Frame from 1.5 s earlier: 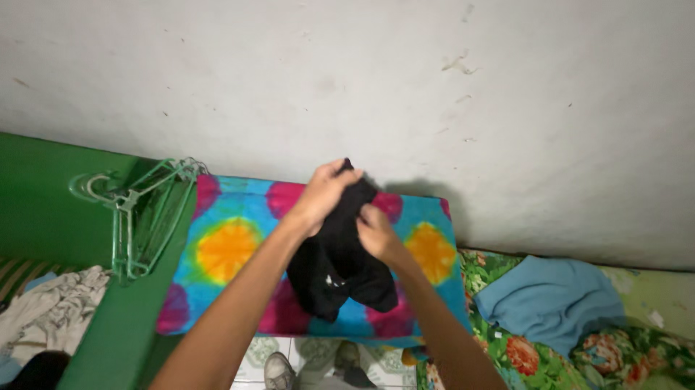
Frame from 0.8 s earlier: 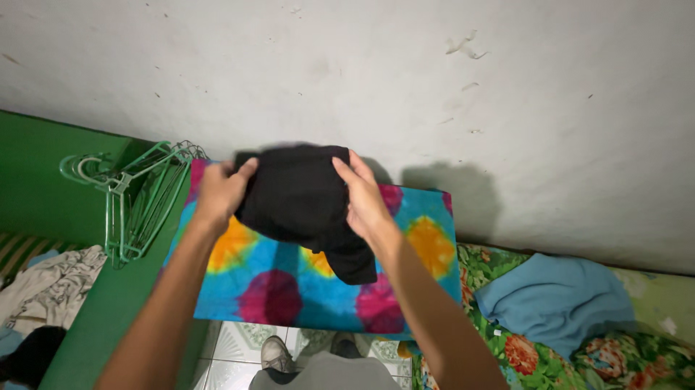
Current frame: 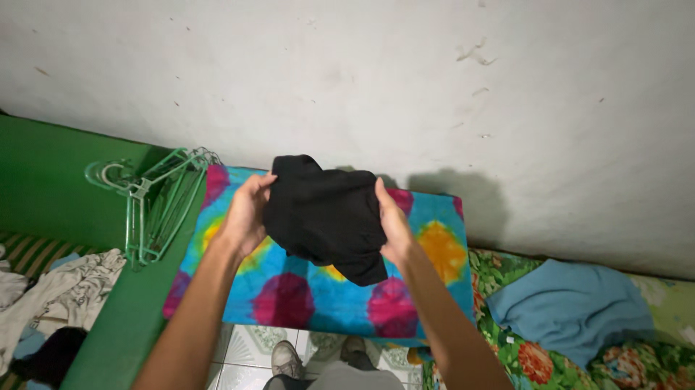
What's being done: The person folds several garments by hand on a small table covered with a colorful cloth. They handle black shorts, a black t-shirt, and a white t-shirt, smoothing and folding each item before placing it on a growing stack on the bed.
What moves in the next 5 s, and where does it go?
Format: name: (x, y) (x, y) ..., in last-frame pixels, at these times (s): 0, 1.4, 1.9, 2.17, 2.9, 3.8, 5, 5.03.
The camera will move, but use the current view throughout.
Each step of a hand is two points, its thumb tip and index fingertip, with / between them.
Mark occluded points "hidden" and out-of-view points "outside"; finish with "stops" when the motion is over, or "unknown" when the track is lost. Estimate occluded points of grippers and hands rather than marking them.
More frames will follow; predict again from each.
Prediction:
black shorts: (326, 217) (312, 205) (328, 211) (326, 233) (311, 237) (331, 198) (297, 232) (293, 231)
left hand: (274, 176)/(294, 177) (226, 140)/(237, 128) (267, 155)/(265, 165) (319, 175)/(329, 187) (289, 207)/(291, 189) (284, 170)/(299, 177) (300, 211)/(301, 194) (297, 212)/(299, 194)
right hand: (379, 181)/(348, 185) (401, 175)/(393, 167) (404, 176)/(407, 176) (347, 212)/(344, 210) (315, 211)/(313, 205) (380, 169)/(346, 171) (298, 234)/(308, 197) (296, 229)/(304, 197)

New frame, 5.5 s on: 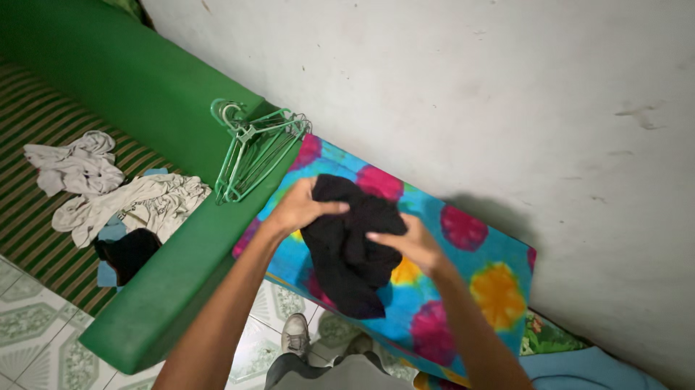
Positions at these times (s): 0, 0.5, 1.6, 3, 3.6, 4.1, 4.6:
black shorts: (352, 241) (399, 214) (400, 248) (389, 227) (368, 222) (389, 228) (405, 242)
left hand: (345, 209)/(346, 193) (377, 229)/(342, 205) (407, 206)/(416, 211) (390, 195)/(393, 178) (352, 200)/(343, 165) (347, 174)/(353, 166) (362, 175)/(366, 192)
right hand: (374, 238)/(373, 223) (446, 202)/(428, 197) (427, 239)/(423, 232) (408, 248)/(408, 241) (405, 232)/(397, 221) (434, 247)/(432, 235) (492, 223)/(472, 229)

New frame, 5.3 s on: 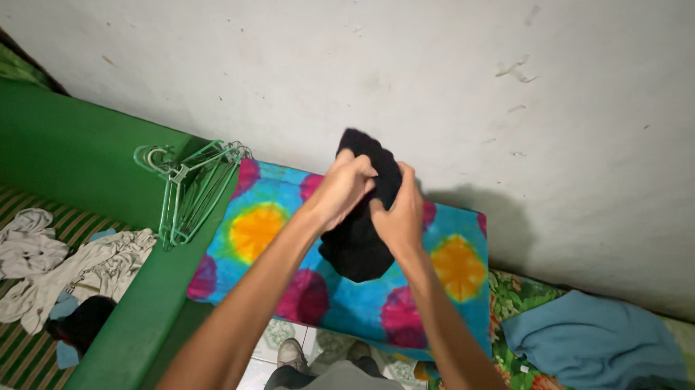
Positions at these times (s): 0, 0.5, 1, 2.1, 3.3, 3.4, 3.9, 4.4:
black shorts: (362, 217) (363, 177) (384, 186) (403, 161) (401, 168) (404, 176) (429, 178) (459, 202)
left hand: (372, 168)/(361, 164) (328, 147)/(308, 149) (359, 180)/(345, 111) (361, 84)/(363, 93) (355, 107)/(329, 121) (376, 107)/(342, 102) (391, 110)/(376, 112) (423, 104)/(407, 113)
right hand: (376, 196)/(397, 161) (440, 162)/(444, 159) (456, 141)/(449, 127) (520, 137)/(521, 136) (516, 149)/(503, 132) (514, 152)/(505, 137) (562, 156)/(541, 149) (558, 200)/(548, 193)

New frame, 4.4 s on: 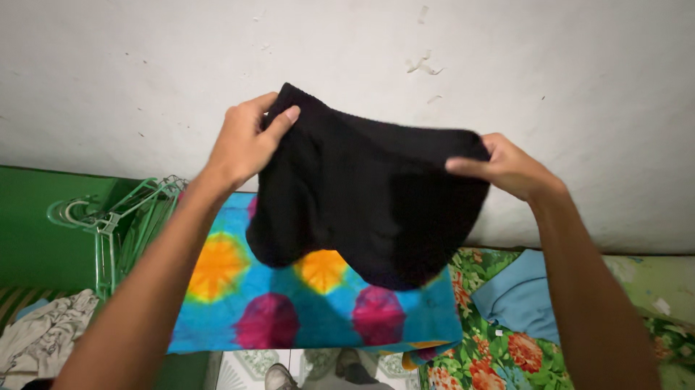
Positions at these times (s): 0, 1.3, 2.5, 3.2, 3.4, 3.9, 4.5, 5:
black shorts: (364, 193) (294, 273) (286, 264) (295, 228) (296, 230) (290, 217) (295, 280) (295, 271)
left hand: (295, 110)/(288, 120) (204, 319)/(201, 325) (183, 294)/(197, 297) (217, 234)/(213, 242) (226, 237)/(214, 252) (225, 214)/(217, 214) (221, 284)/(206, 285) (224, 283)/(196, 269)
right hand: (450, 168)/(444, 163) (347, 278)/(361, 264) (404, 290)/(403, 287) (359, 186)/(365, 184) (348, 209)/(361, 204) (359, 201)/(370, 197) (372, 281)/(385, 283) (378, 279)/(391, 266)

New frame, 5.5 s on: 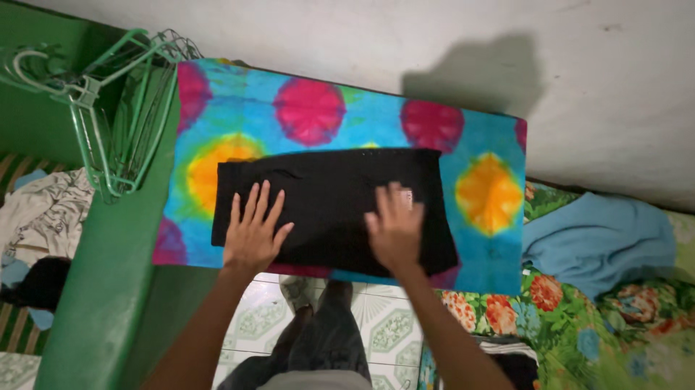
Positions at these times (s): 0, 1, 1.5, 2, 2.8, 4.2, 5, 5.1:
black shorts: (331, 211) (339, 202) (342, 180) (331, 180) (334, 197) (339, 202) (290, 194) (286, 193)
left hand: (290, 223)/(280, 190) (249, 245)/(259, 229) (255, 160)/(255, 128) (288, 179)/(274, 141) (246, 248)/(259, 223) (331, 230)/(315, 186) (254, 191)/(246, 185) (259, 193)/(257, 190)
right hand: (368, 216)/(382, 189) (461, 244)/(464, 236) (457, 158)/(467, 158) (420, 195)/(458, 187) (452, 236)/(444, 221) (430, 222)/(433, 223) (244, 246)/(257, 205) (240, 244)/(251, 203)

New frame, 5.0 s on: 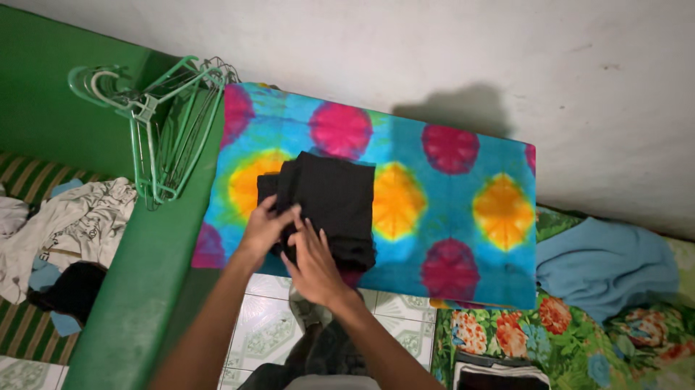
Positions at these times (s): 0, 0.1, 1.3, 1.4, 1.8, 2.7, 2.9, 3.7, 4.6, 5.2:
black shorts: (326, 208) (323, 207) (308, 210) (309, 211) (311, 213) outside outside outside (530, 366) (530, 366)
left hand: (293, 205)/(284, 199) (297, 207)/(294, 204) (280, 197)/(243, 172) (283, 209)/(244, 194) (286, 211)/(281, 201) outside/(573, 367) outside outside (641, 380)/(627, 354) (693, 367)/(686, 340)
right hand: (283, 254)/(297, 217) (280, 253)/(292, 215) (340, 205)/(371, 183) (343, 196)/(368, 188) (351, 195)/(362, 184) outside outside outside outside outside

